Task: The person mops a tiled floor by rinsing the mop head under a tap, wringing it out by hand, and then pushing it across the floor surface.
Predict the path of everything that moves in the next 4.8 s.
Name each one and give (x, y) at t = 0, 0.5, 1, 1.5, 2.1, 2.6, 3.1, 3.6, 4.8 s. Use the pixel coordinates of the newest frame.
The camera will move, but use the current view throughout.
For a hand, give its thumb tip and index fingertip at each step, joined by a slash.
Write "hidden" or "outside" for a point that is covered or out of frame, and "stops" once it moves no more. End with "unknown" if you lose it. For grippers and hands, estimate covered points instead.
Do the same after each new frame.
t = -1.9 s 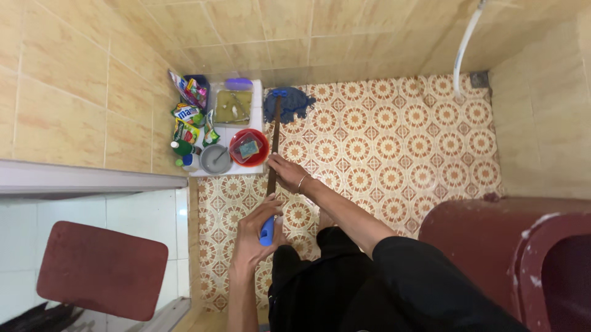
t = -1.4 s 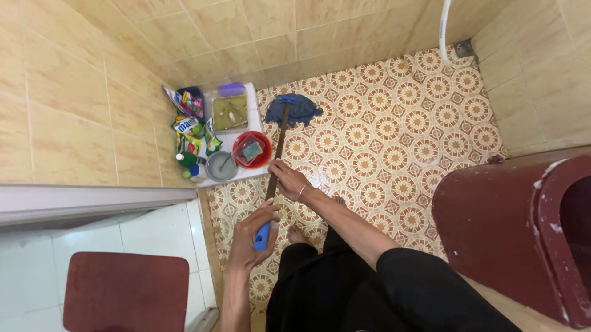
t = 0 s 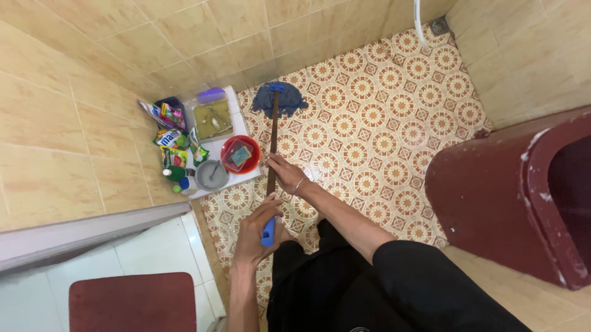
mop with brown handle and blue head: (273, 148) (262, 164) (277, 153) (285, 148) (292, 153) (288, 148) (298, 150) (303, 145) (322, 146)
left hand: (278, 219)/(281, 215) (231, 244)/(236, 239) (247, 220)/(251, 220) (265, 212)/(268, 209) (265, 219)/(269, 217) (251, 209)/(256, 207) (263, 209)/(269, 207) (275, 203)/(280, 203) (277, 197)/(282, 200)
right hand: (275, 174)/(267, 161) (255, 190)/(252, 177) (269, 179)/(264, 165) (277, 174)/(273, 160) (282, 179)/(278, 163) (277, 173)/(276, 158) (289, 173)/(286, 160) (294, 170)/(290, 158) (306, 169)/(306, 155)

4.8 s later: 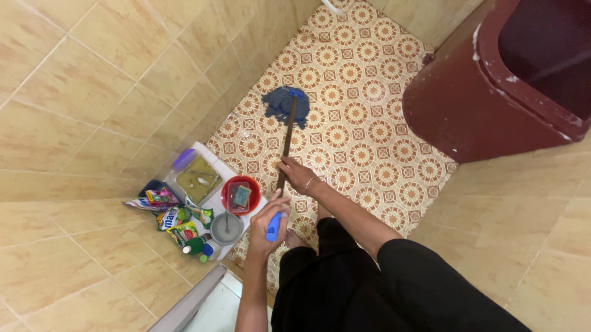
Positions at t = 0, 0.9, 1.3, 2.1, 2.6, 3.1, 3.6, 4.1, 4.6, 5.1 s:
mop with brown handle and blue head: (286, 148) (300, 121) (299, 123) (306, 122) (312, 110) (310, 108) (300, 106) (300, 101) (307, 105) (321, 112)
left hand: (282, 212)/(287, 212) (305, 174)/(308, 174) (295, 183)/(298, 182) (297, 176)/(301, 174) (313, 162)/(314, 156) (297, 169)/(294, 158) (286, 168)/(276, 157) (287, 163)/(280, 152) (290, 174)/(283, 161) (293, 178)/(287, 162)
right hand: (288, 177)/(279, 165) (304, 151)/(293, 139) (299, 158)/(291, 144) (302, 155)/(295, 143) (308, 143)/(303, 133) (305, 144)/(299, 133) (296, 141)/(292, 131) (297, 138)/(291, 127) (299, 148)/(295, 138) (306, 151)/(302, 138)

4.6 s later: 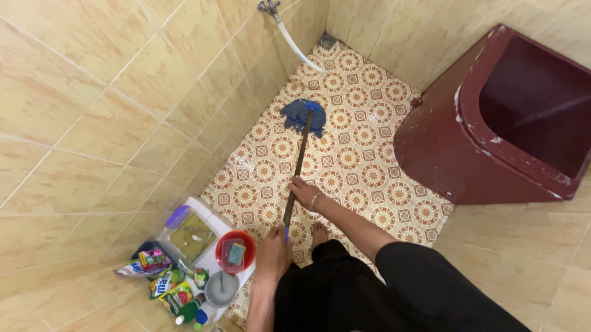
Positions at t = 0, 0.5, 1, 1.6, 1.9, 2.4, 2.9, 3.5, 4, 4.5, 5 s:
mop with brown handle and blue head: (300, 160) (314, 169) (322, 151) (342, 136) (338, 141) (346, 139) (358, 117) (361, 105) (345, 97) (344, 92) (347, 84)
left hand: (290, 238)/(282, 225) (294, 245)/(287, 228) (306, 215)/(300, 200) (333, 198)/(326, 183) (322, 212)/(316, 195) (328, 206)/(324, 192) (343, 175)/(342, 161) (354, 159)/(345, 149) (332, 134)/(325, 131) (328, 130)/(322, 125) (331, 127)/(326, 122)
right hand: (296, 198)/(291, 189) (303, 203)/(298, 191) (311, 182)/(306, 172) (334, 172)/(328, 159) (326, 180)/(322, 168) (333, 177)/(329, 162) (347, 154)/(342, 140) (350, 143)/(345, 129) (331, 129)/(331, 114) (329, 124)/(330, 110) (334, 121)/(333, 106)

